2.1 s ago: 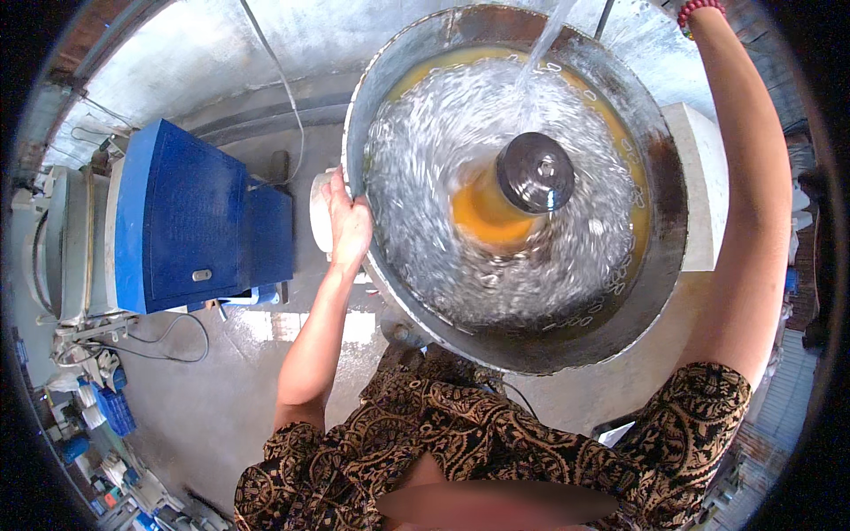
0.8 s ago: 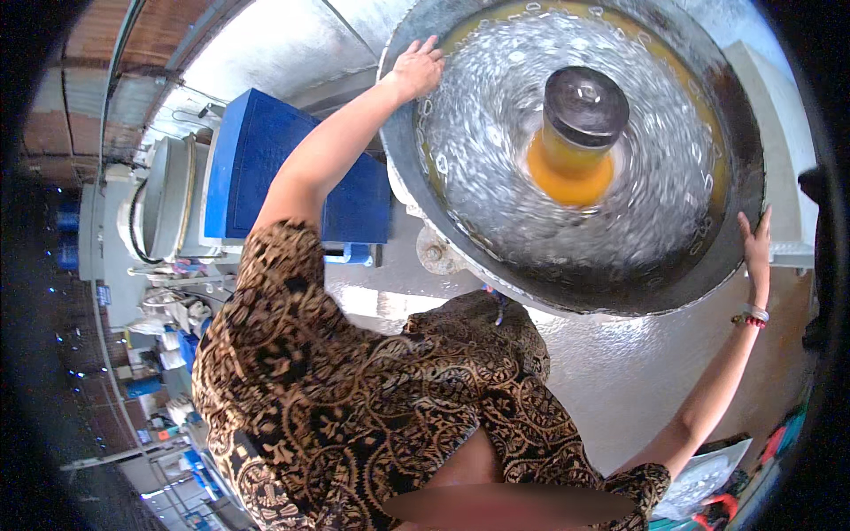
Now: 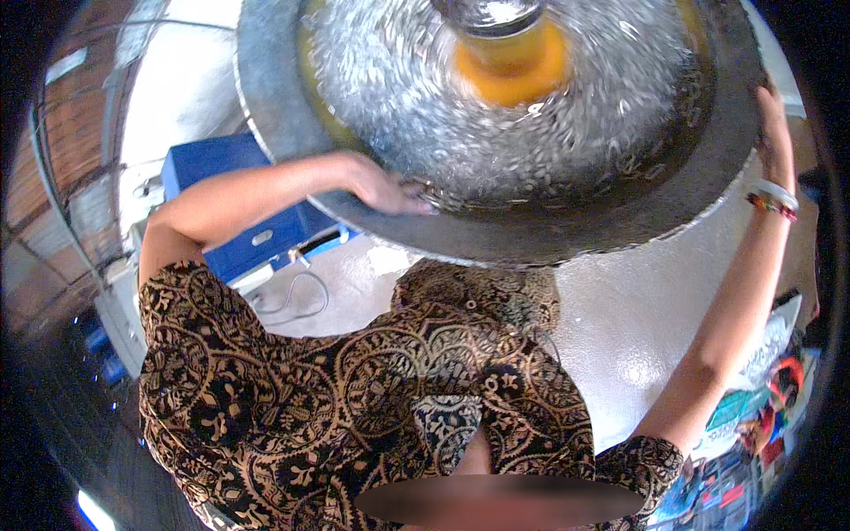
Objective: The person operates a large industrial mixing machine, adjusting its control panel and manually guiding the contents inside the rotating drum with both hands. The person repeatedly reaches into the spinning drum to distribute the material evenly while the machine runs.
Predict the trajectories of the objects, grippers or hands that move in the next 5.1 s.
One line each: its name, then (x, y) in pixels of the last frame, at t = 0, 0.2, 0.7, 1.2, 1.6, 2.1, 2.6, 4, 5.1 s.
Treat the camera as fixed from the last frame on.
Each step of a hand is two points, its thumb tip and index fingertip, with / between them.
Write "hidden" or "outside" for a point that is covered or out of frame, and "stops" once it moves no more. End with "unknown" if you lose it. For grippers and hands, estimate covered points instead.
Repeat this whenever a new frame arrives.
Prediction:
mass of small silvery oval rings: (498, 93) (505, 82) (502, 82) (495, 63) (483, 68) (496, 96) (491, 92) (506, 59) (488, 55)
left hand: (429, 210)/(428, 194) (546, 233)/(554, 212) (700, 158)/(693, 138) (682, 125)/(673, 89) (697, 106)/(688, 77) (576, 149)/(600, 131) (395, 210)/(413, 194) (325, 13)/outside outside
right hand: (751, 79)/(744, 60) (754, 84)/(749, 62) (737, 90)/(747, 94) (738, 83)/(748, 74) (736, 66)/(746, 63) (739, 80)/(745, 84) (746, 90)/(745, 80) (756, 116)/(765, 96) (730, 84)/(743, 69)

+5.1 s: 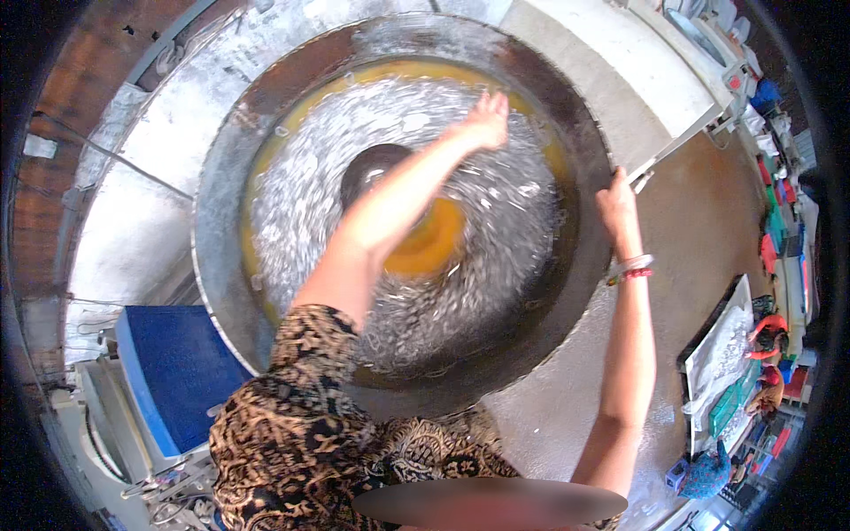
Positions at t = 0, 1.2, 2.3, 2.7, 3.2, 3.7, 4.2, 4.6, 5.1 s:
mass of small silvery oval rings: (402, 223) (404, 218) (404, 261) (402, 250) (403, 233) (400, 221) (394, 212) (375, 206) (374, 204)
left hand: (490, 123)/(494, 97) (442, 84)/(440, 77) (335, 369)/(339, 352) (423, 357)/(435, 339) (478, 336)/(488, 314) (511, 306)/(520, 281) (519, 218)/(523, 189) (521, 162)/(515, 134) (539, 168)/(533, 143)

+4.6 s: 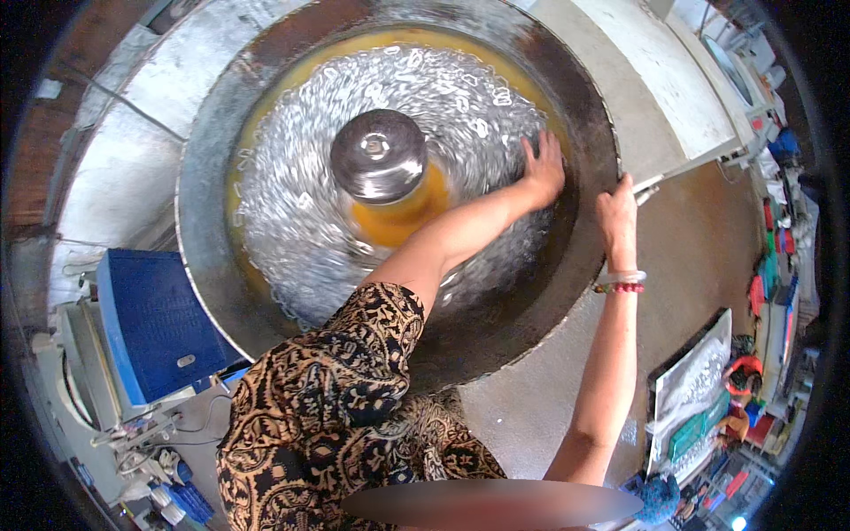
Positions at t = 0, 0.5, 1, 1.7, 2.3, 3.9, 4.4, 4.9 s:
mass of small silvery oval rings: (396, 186) (394, 184) (381, 210) (395, 250) (399, 231) (390, 232) (392, 238) (393, 218)
left hand: (553, 171)/(553, 142) (570, 181)/(568, 154) (329, 154)/(330, 147) (323, 371)/(325, 348) (488, 353)/(498, 329) (353, 357)/(350, 343) (297, 321)/(274, 306) (259, 266)/(261, 246)
right hand: (607, 195)/(622, 177) (621, 194)/(632, 168) (626, 179)/(632, 165) (633, 175)/(636, 169) (630, 188)/(635, 171) unknown

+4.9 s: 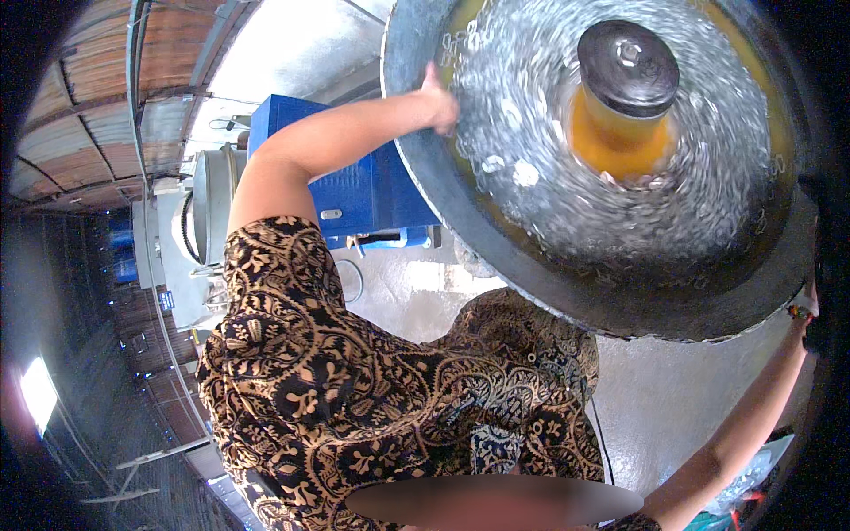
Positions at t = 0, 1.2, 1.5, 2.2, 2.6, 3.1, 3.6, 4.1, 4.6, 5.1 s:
mass of small silvery oval rings: (611, 133) (623, 117) stops
left hand: (451, 133)/(457, 114) (450, 25)/(447, 1) (430, 39)/(383, 26) (438, 47)/(437, 40) (442, 44)/(436, 38) (437, 47)/(432, 44) (438, 45)/(431, 44) (426, 47)/(424, 43) (428, 49)/(427, 44) (442, 46)/(431, 40)

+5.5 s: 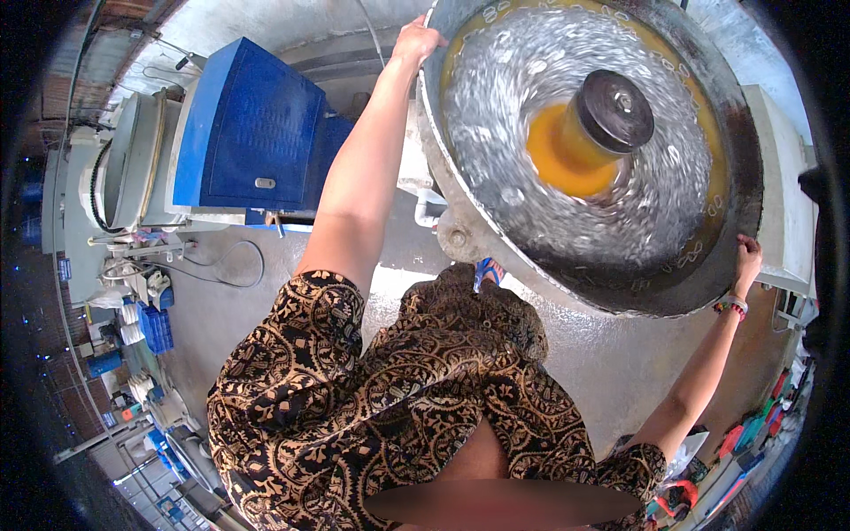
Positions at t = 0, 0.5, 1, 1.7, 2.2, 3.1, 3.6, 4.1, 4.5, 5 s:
mass of small silvery oval rings: (578, 143) (578, 143) (578, 143) (578, 156) (573, 159) (568, 178) (569, 169) (574, 163) (579, 143) (587, 145)
left hand: (443, 40)/(438, 23) (440, 40)/(438, 41) (438, 41)/(432, 43) (433, 41)/(429, 44) (435, 39)/(443, 46) (435, 38)/(434, 43) (431, 45)/(425, 49) (436, 47)/(425, 52) (434, 47)/(429, 52) (437, 50)/(432, 49)
right hand: (742, 242)/(742, 236) (735, 240)/(736, 236) (734, 240)/(733, 234) (704, 232)/(708, 218) (608, 287)/(609, 267) (619, 315)/(624, 310) (552, 206)/(538, 197) (513, 203)/(491, 200) (461, 143)/(452, 143) (453, 72)/(443, 75)

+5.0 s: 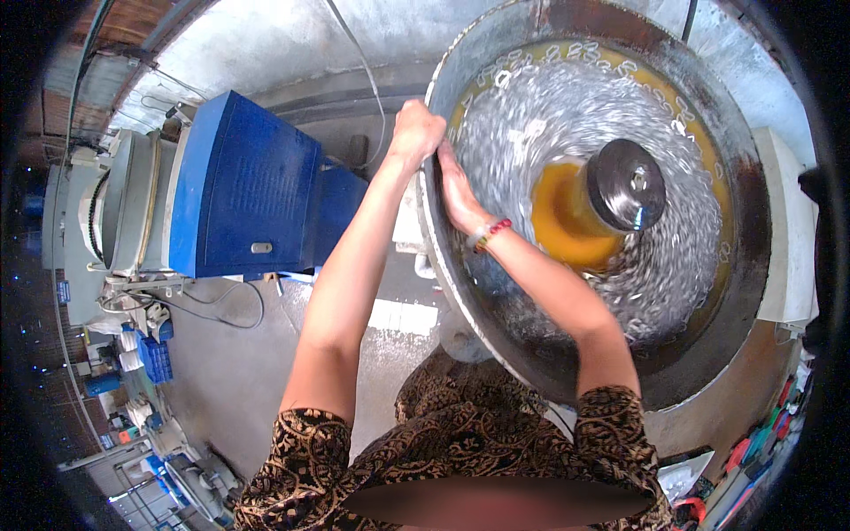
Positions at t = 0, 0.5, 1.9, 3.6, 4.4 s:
mass of small silvery oval rings: (587, 202) (587, 203) (585, 203) (562, 257) (565, 229)
right hand: (450, 147)/(438, 145) (519, 68)/(506, 67) (463, 196)/(457, 171) (555, 365)/(548, 358) (495, 255)/(479, 251)

